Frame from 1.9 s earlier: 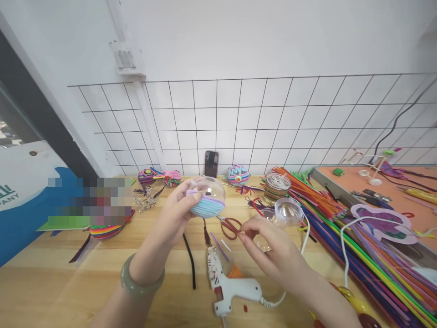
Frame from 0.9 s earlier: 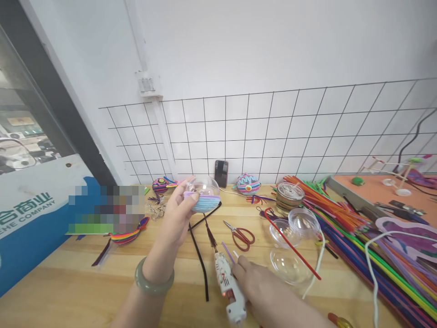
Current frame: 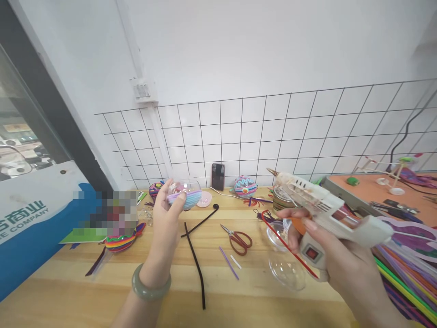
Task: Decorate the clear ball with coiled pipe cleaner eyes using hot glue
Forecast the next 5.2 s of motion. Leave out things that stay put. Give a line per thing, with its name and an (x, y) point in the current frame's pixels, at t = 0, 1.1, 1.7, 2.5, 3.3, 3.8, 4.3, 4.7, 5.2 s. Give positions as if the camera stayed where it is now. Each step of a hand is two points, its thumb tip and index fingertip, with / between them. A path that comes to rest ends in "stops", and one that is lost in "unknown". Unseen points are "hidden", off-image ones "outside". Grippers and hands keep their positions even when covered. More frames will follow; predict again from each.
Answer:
clear ball wrapped with blue and purple pipe cleaners: (184, 193) (212, 204) (213, 204) (212, 203) (185, 193) (182, 194) (189, 196) (202, 201) (227, 216)
white hot glue gun: (321, 214) (281, 253) (280, 253) (282, 252) (266, 242) (221, 302) (228, 304) stops
short light purple pipe cleaner: (229, 262) (229, 262) (229, 262) (229, 262) (229, 262) (229, 262) (230, 243) (230, 230) (231, 219)
left hand: (185, 192)/(177, 179) (213, 207)/(202, 187) (213, 207)/(202, 187) (211, 206)/(200, 186) (181, 195)/(171, 180) (175, 193)/(173, 182) (183, 195)/(179, 181) (191, 196)/(198, 191) (223, 213)/(221, 195)
right hand: (305, 221)/(294, 219) (264, 261)/(268, 280) (265, 260)/(267, 278) (269, 261)/(276, 283) (259, 253)/(256, 256) (238, 318)/(227, 303) (227, 252)/(227, 262) (240, 235)/(236, 241) (259, 233)/(241, 221)

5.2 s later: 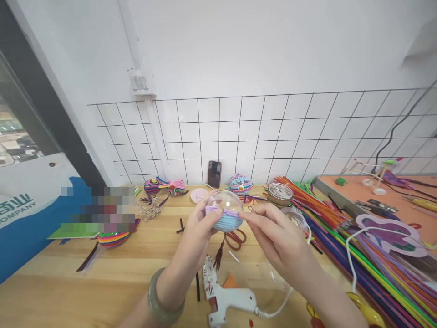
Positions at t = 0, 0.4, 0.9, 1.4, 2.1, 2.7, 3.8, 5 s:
clear ball wrapped with blue and purple pipe cleaners: (225, 210) (225, 212) (224, 213) (225, 214) (226, 214) (227, 215) (227, 217) (229, 219)
left hand: (221, 207)/(219, 191) (224, 209)/(219, 191) (225, 210)/(218, 193) (227, 210)/(222, 194) (230, 213)/(218, 194) (230, 213)/(224, 196) (229, 211)/(228, 200) (223, 209)/(231, 204)
right hand: (256, 227)/(238, 215) (253, 224)/(238, 223) (242, 218)/(257, 236) (245, 219)/(260, 241) (253, 227)/(236, 216) (253, 228)/(236, 216) (251, 228)/(234, 218) (255, 228)/(242, 222)

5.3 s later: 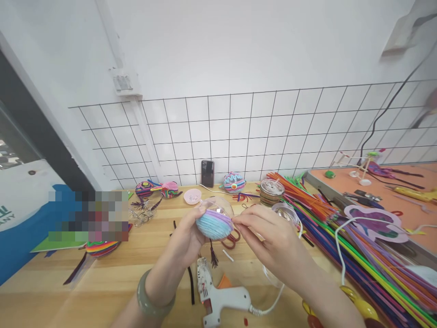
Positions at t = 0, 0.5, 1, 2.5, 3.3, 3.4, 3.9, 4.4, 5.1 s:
short light purple pipe cleaner: (223, 217) (221, 216) (220, 212) (217, 209) (218, 207) (218, 206) (218, 202) (217, 201) (218, 206)
left hand: (206, 207)/(217, 202) (204, 206)/(218, 203) (204, 206)/(219, 205) (206, 207)/(225, 207) stops
right hand: (241, 227)/(232, 225) (241, 229)/(231, 229) (239, 229)/(226, 223) (236, 239)/(224, 231) (239, 237)/(227, 226) (238, 238)/(226, 227) (237, 237)/(227, 224) (236, 237)/(228, 226) (236, 240)/(229, 232)

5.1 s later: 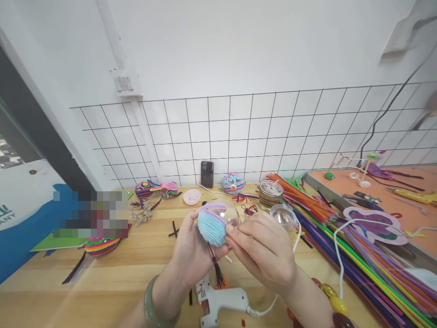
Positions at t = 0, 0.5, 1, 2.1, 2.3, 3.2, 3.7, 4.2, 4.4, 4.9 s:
clear ball wrapped with blue and purple pipe cleaners: (218, 222) (216, 221) (214, 220) (218, 223) (216, 219) (197, 206) (194, 205) (184, 201) (192, 204) (209, 213)
white hot glue gun: (214, 299) (214, 299) (214, 299) (214, 299) (214, 299) (214, 299) (205, 296) (232, 251) (260, 230) (269, 232)
short light purple pipe cleaner: (216, 207) (214, 211) (215, 215) (233, 223) (233, 222) (215, 204) (205, 196) (189, 193) (196, 194) (217, 204)
left hand: (206, 211)/(222, 210) (203, 210)/(220, 210) (203, 209)/(220, 204) (207, 212)/(217, 199) (206, 210)/(214, 199) (188, 201)/(190, 190) (180, 197)/(188, 189) (171, 194)/(186, 190) (181, 195)/(198, 191) (201, 203)/(215, 203)
right hand: (233, 241)/(226, 233) (231, 237)/(226, 225) (237, 232)/(232, 224) (237, 240)/(237, 219) (237, 232)/(237, 214) (232, 263)/(226, 260) (224, 309)/(214, 286) (239, 265)/(236, 267) (257, 244)/(256, 259) (265, 247)/(258, 258)

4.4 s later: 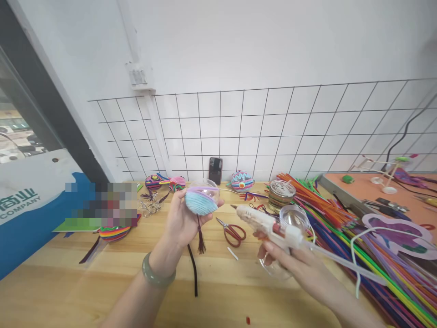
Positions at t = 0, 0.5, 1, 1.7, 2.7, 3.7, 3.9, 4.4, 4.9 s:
clear ball wrapped with blue and purple pipe cleaners: (202, 198) (218, 208) stops
white hot glue gun: (273, 230) (282, 232) (281, 234) (278, 233) (278, 233) (278, 236) stops
short light purple pipe cleaner: (206, 189) (226, 200) (230, 203) (230, 203) (225, 201) (214, 194) stops
left hand: (192, 188)/(208, 186) (210, 198)/(224, 199) (213, 199)/(227, 201) (212, 199)/(226, 199) (211, 199)/(224, 199) (208, 198)/(222, 197) (209, 199)/(224, 198) stops
right hand: (267, 244)/(265, 258) (276, 247)/(268, 257) (274, 252)/(268, 265) (274, 250)/(279, 277) (274, 250)/(280, 276) (272, 254)/(272, 271) (273, 254)/(270, 268) (274, 255)/(270, 269) (273, 257)/(271, 272)

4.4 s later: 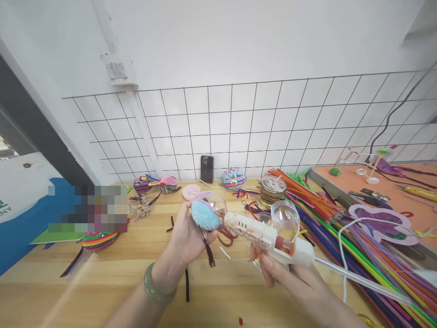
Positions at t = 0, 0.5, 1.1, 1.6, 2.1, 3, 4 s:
clear ball wrapped with blue and purple pipe cleaners: (208, 211) (208, 212) (207, 210) (207, 210) (173, 194) (205, 209) (216, 219)
white hot glue gun: (267, 239) (268, 240) (267, 240) (267, 240) (257, 251) (221, 294) (221, 294)
short light purple pipe cleaner: (203, 196) (201, 196) (198, 194) (197, 193) (174, 178) (219, 207) (223, 215)
left hand: (200, 202)/(216, 201) (201, 202)/(215, 199) (199, 201)/(212, 198) (197, 200)/(212, 197) (162, 188)/(175, 182) (192, 200)/(201, 193) (203, 205)/(212, 200)
right hand: (263, 257)/(260, 271) (263, 258)/(261, 274) (262, 257)/(264, 275) (261, 258)/(263, 276) (252, 265)/(246, 264) (257, 233)/(252, 229) (246, 232)/(235, 226)

